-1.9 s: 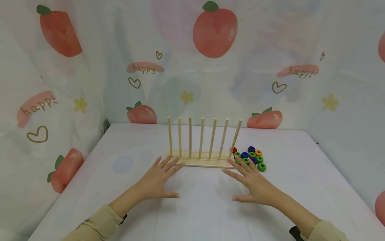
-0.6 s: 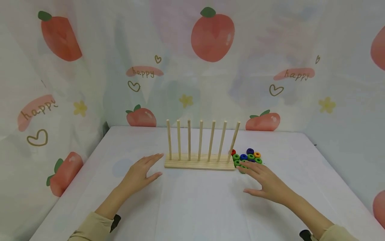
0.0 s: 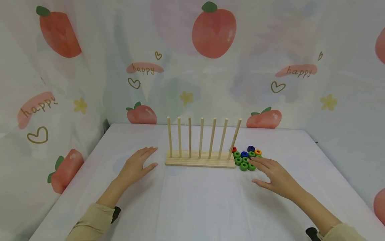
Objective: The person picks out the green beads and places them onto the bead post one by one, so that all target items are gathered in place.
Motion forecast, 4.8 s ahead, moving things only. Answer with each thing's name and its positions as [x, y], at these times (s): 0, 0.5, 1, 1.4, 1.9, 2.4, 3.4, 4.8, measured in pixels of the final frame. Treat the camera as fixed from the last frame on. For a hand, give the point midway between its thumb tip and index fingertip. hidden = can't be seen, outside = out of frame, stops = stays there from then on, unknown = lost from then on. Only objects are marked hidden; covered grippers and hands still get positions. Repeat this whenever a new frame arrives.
left hand: [165, 157] [170, 154] [175, 156] [176, 156] stops
right hand: [256, 171] [265, 164] [272, 164] [271, 164] stops

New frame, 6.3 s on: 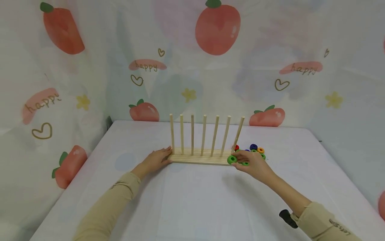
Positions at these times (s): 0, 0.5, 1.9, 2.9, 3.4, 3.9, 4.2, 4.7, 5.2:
green wooden bead: [232, 160] [218, 154] [188, 121] [183, 110] [181, 111] [182, 112] [181, 112] [180, 116] [183, 153]
right hand: [239, 160] [225, 154] [195, 121] [191, 110] [188, 112] stops

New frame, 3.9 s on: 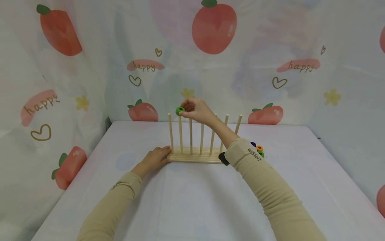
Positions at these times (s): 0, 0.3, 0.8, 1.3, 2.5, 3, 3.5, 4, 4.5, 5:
green wooden bead: [180, 111] [180, 111] [178, 115] [182, 152] stops
right hand: [187, 112] [186, 112] [185, 113] [186, 112] [186, 112] [190, 117] [199, 122] [212, 127] [228, 133] [247, 145]

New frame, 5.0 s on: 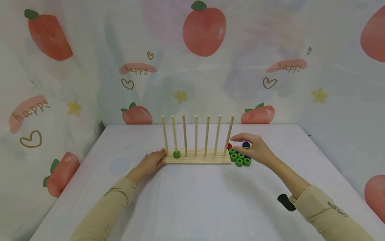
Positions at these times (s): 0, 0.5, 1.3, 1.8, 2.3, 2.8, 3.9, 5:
green wooden bead: [254, 154] [254, 154] [254, 154] [254, 154] [254, 154] [254, 154] [255, 152] [249, 144]
right hand: [239, 144] [252, 155] [261, 152] [262, 152] [261, 154] [261, 155] [263, 154] [256, 145]

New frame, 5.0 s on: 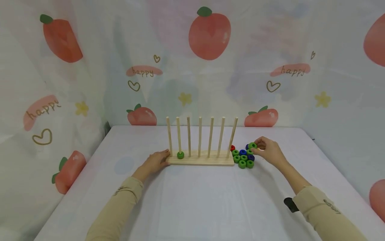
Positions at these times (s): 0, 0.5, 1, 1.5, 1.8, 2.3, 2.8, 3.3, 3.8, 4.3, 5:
green wooden bead: [253, 146] [254, 137] [246, 132] [229, 131] [221, 130] [204, 128] [193, 123] [185, 117] [180, 114] [178, 114] [180, 150]
right hand: [259, 147] [261, 139] [254, 133] [236, 131] [228, 130] [212, 129] [200, 123] [192, 117] [186, 114] stops

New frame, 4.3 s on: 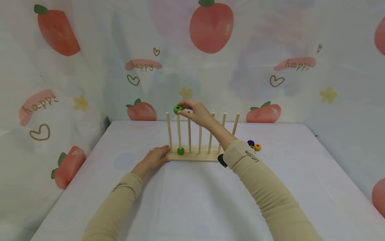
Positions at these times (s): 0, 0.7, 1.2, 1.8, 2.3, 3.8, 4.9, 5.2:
green wooden bead: [178, 110] [180, 147] stops
right hand: [184, 110] [184, 111] [184, 111] [189, 116] [202, 124] [252, 145] [258, 157] [258, 158]

